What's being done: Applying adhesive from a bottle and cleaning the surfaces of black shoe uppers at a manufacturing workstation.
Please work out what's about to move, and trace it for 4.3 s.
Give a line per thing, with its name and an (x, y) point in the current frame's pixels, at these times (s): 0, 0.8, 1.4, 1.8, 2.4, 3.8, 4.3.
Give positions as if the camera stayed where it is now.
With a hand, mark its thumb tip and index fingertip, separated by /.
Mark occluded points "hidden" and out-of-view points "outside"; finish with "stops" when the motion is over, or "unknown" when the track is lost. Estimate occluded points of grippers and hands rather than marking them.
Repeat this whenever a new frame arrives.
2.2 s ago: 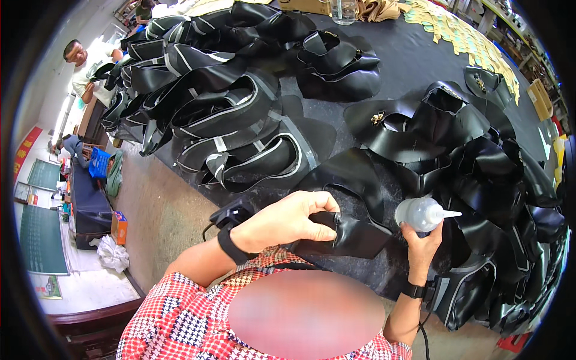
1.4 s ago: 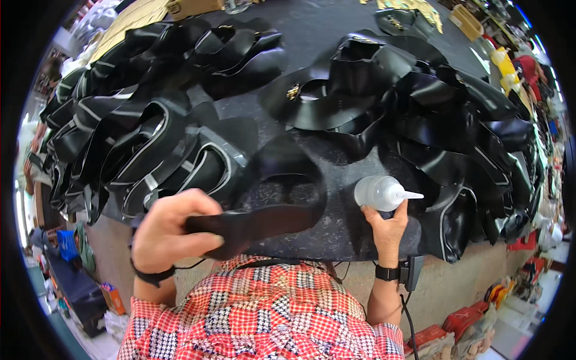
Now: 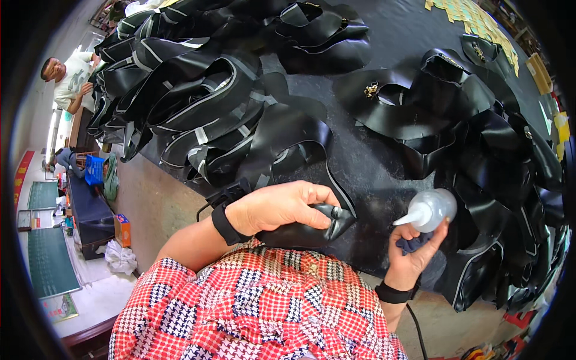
clear plastic adhesive bottle: (429, 211) (427, 204) (446, 214) stops
dark blue cloth: (413, 242) (414, 242) (429, 246) (381, 238) (371, 194) (346, 224) (401, 210)
left hand: (332, 227)/(343, 218) (327, 243)/(336, 238) (344, 214)/(348, 210) (343, 214)/(353, 212) (339, 236)/(352, 231) (340, 228)/(349, 232) (348, 225)/(357, 228)
right hand: (447, 219)/(426, 201) (445, 215)/(433, 193) (458, 227)/(436, 201) (371, 242)/(395, 209) (367, 189)/(369, 185) (346, 221)/(344, 205) (401, 213)/(395, 198)

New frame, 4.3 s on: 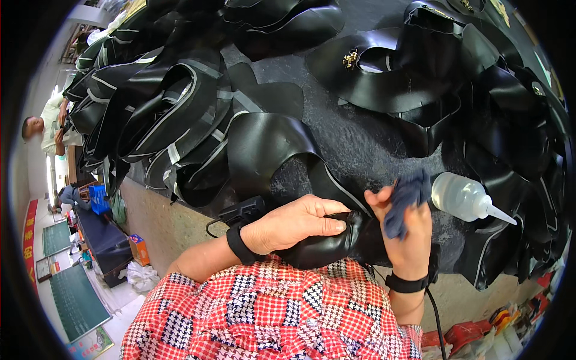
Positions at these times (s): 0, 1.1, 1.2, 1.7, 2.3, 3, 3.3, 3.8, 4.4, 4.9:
dark blue cloth: (407, 200) (367, 198) (367, 191) (364, 206) (410, 192) (393, 188) (371, 218) (383, 188) (378, 190) (376, 207)
plain black shoe upper: (288, 184) (290, 185) (291, 184) (292, 182) (295, 181) (300, 189) (298, 188) (294, 190) (295, 185) (297, 183)
left hand: (347, 225)/(360, 224) (354, 236)/(359, 234) (355, 233)/(361, 231) (356, 224)/(364, 226) (357, 224)/(370, 224) (355, 241)/(364, 235) (358, 233)/(373, 224) (355, 230)/(364, 221) (358, 231)/(363, 226) (360, 228)/(368, 226)
right hand: (408, 203)/(399, 185) (351, 213)/(360, 192) (354, 204)/(362, 188) (353, 214)/(357, 198) (390, 216)/(394, 190) (378, 202)/(384, 187) (357, 225)/(365, 203) (369, 198)/(373, 183) (366, 200)/(371, 191) (360, 216)/(370, 193)

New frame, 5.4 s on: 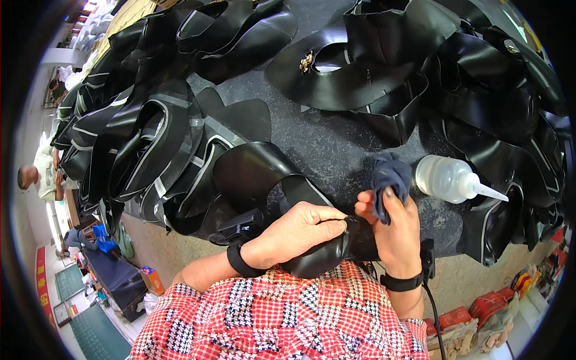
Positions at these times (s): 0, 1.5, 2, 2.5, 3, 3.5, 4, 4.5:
dark blue cloth: (390, 182) (372, 203) (379, 208) (398, 205) (367, 206) (382, 206) (374, 200) (365, 213)
left hand: (344, 225)/(349, 231) (352, 239)/(357, 238) (349, 235)/(352, 237) (348, 235)/(350, 239) (348, 243)/(350, 238) (345, 236)/(354, 228) (351, 241)/(354, 237) (349, 240)/(356, 236)
right hand: (381, 192)/(377, 181) (357, 210)/(373, 189) (357, 229)/(364, 202) (389, 218)/(381, 206) (352, 221)/(353, 205) (362, 232)/(362, 209) (356, 213)/(361, 199) (346, 226)/(355, 203)

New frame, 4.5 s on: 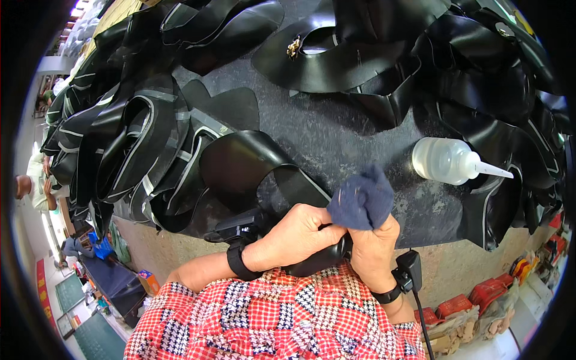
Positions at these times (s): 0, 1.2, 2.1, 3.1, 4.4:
dark blue cloth: (361, 200) (375, 200) (341, 209) (351, 192) (279, 49)
plain black shoe upper: (265, 187) (268, 194) (267, 202) (268, 201) (238, 109)
left hand: (346, 229)/(353, 224) (327, 230)/(345, 224) (328, 235)/(347, 225) (338, 239)/(355, 234) (265, 158)/(288, 117)
right hand: (342, 214)/(350, 190) (351, 221)/(352, 202) (326, 229)/(324, 206) (336, 208)/(333, 196) (253, 99)/(240, 76)

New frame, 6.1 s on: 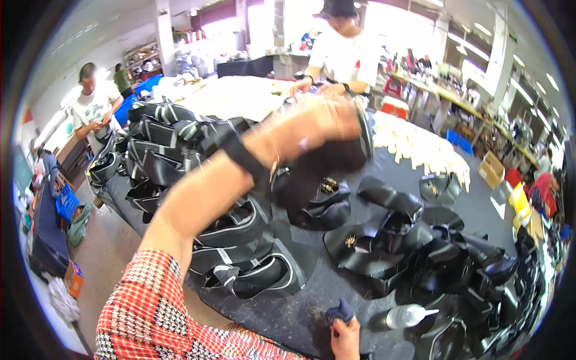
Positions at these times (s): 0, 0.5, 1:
dark blue cloth: (339, 312) (359, 331) (393, 344)
black shoe upper with gold ornament: (320, 171) (309, 270) (307, 288)
left hand: (347, 142)/(352, 133) (340, 303)/(350, 296) (340, 318)/(346, 318)
right hand: (336, 320)/(339, 303) (357, 337)/(362, 323) (392, 338)/(402, 336)

